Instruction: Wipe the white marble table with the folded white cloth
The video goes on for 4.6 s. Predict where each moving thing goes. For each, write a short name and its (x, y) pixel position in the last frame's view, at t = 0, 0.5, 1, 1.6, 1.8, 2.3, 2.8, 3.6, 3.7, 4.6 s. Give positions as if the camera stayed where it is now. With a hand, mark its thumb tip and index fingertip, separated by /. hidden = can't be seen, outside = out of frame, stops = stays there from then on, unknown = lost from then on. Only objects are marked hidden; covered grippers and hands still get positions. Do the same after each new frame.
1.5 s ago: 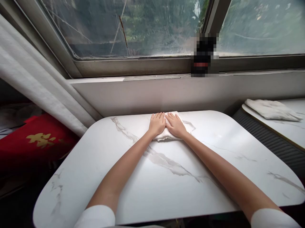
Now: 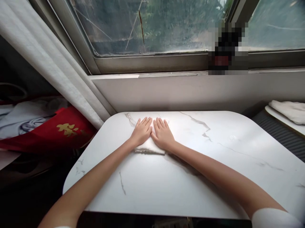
folded white cloth: (152, 137) (132, 173) (123, 124) (102, 171) (102, 186) (139, 123) (146, 138) (168, 134) (170, 126) (214, 190)
left hand: (151, 126)/(153, 120) (131, 161)/(134, 147) (122, 117)/(125, 113) (103, 160)/(109, 145) (102, 174)/(109, 155) (138, 116)/(140, 112) (144, 130)/(146, 122) (166, 125)/(166, 119) (168, 119)/(168, 113) (217, 181)/(211, 155)
right hand: (152, 131)/(154, 121) (129, 166)/(131, 146) (122, 119)/(125, 111) (100, 166)/(106, 146) (99, 182)/(104, 157) (139, 118)/(140, 111) (146, 132)/(145, 122) (168, 127)/(167, 118) (170, 120)/(168, 113) (210, 182)/(205, 159)

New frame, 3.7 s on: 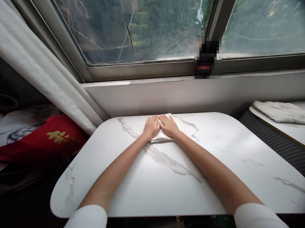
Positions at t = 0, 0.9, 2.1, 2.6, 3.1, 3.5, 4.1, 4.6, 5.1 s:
folded white cloth: (161, 129) (198, 188) (217, 161) (215, 143) (211, 126) (267, 178) (230, 129) (231, 134) (238, 186)
left hand: (159, 122)/(159, 117) (200, 179)/(195, 155) (220, 154)/(207, 139) (213, 133)/(207, 125) (208, 120)/(203, 113) (267, 168)/(250, 148) (227, 121)/(220, 115) (229, 126)/(223, 118) (237, 176)/(231, 156)
right hand: (161, 123)/(159, 116) (195, 180)/(189, 158) (217, 156)/(208, 141) (212, 136)/(206, 126) (210, 122)/(204, 115) (267, 172)/(256, 153) (229, 123)/(221, 117) (231, 129)/(223, 120) (236, 181)/(235, 159)

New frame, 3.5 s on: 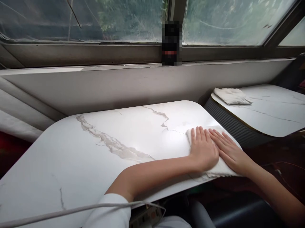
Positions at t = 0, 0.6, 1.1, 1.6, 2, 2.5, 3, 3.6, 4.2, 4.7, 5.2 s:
folded white cloth: (216, 152) (195, 114) (195, 119) (194, 164) (168, 118) (165, 121) (157, 176) (139, 116) (135, 179) (120, 131) (117, 132)
left hand: (216, 143)/(207, 129) (192, 108)/(187, 103) (193, 112)/(189, 105) (194, 155)/(191, 139) (166, 111)/(165, 105) (163, 114)/(161, 108) (157, 166)/(159, 148) (136, 108)/(138, 103) (133, 167)/(136, 148) (118, 122)/(120, 115) (114, 124)/(116, 116)
right hand: (216, 147)/(209, 133) (194, 110)/(188, 104) (195, 115)/(190, 107) (194, 160)/(192, 141) (169, 113)/(166, 106) (165, 117)/(163, 109) (158, 171)/(154, 150) (139, 112)/(139, 104) (133, 174)/(129, 151) (118, 125)/(119, 115) (115, 127)/(116, 117)

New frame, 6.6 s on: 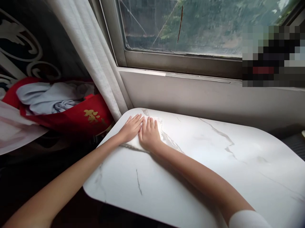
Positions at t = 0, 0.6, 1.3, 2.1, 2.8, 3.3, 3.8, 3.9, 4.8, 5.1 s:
folded white cloth: (140, 134) (124, 141) (139, 131) (158, 130) (174, 146) (187, 163) (188, 126) (192, 133) (215, 138) (219, 132)
left hand: (139, 125)/(144, 119) (124, 129)/(128, 122) (138, 122)/(142, 116) (157, 121)/(157, 115) (173, 138)/(172, 127) (185, 151)/(185, 139) (188, 118)/(187, 113) (192, 124)/(190, 118) (215, 131)/(213, 122) (218, 126)/(214, 117)
right hand: (140, 129)/(144, 118) (123, 131)/(128, 120) (140, 125)/(143, 115) (160, 123)/(159, 114) (175, 140)/(174, 128) (189, 154)/(186, 140) (191, 122)/(188, 114) (194, 128)/(191, 119) (218, 132)/(213, 123) (222, 128)/(216, 119)

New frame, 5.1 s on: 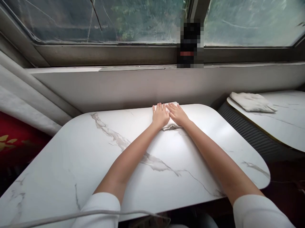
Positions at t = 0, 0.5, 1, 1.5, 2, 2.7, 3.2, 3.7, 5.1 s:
folded white cloth: (170, 117) (205, 169) (186, 117) (213, 142) (220, 134) (218, 135) (206, 156) (180, 115) (155, 117)
left hand: (167, 111)/(164, 105) (207, 162)/(200, 142) (184, 111)/(181, 105) (212, 135)/(205, 123) (218, 127)/(211, 117) (216, 127)/(210, 117) (206, 148)/(201, 134) (179, 111)/(176, 104) (152, 110)/(153, 105)
right hand: (170, 113)/(166, 106) (207, 162)/(200, 144) (187, 112)/(182, 106) (214, 136)/(205, 125) (219, 127)/(210, 118) (218, 130)/(211, 120) (207, 152)/(202, 135) (181, 112)/(178, 105) (153, 114)/(153, 107)

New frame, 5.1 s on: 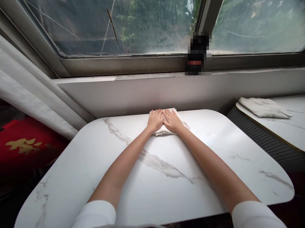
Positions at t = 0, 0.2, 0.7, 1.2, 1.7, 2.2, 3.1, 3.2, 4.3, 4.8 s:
folded white cloth: (164, 122) (166, 134) (153, 174) (138, 126) (117, 193) (77, 166) (79, 165) (70, 195) (128, 136) (145, 197)
left hand: (162, 115)/(162, 110) (163, 125)/(164, 119) (149, 159)/(151, 145) (136, 117)/(137, 113) (120, 171)/(125, 154) (79, 148)/(88, 139) (82, 150)/(92, 140) (76, 173)/(88, 156) (126, 126)/(128, 121) (145, 178)/(147, 159)
right hand: (163, 120)/(163, 112) (166, 129)/(166, 117) (152, 165)/(151, 146) (137, 121)/(137, 113) (115, 186)/(118, 160) (74, 161)/(83, 141) (75, 163)/(87, 143) (63, 195)/(78, 164) (127, 134)/(128, 124) (147, 191)/(142, 166)

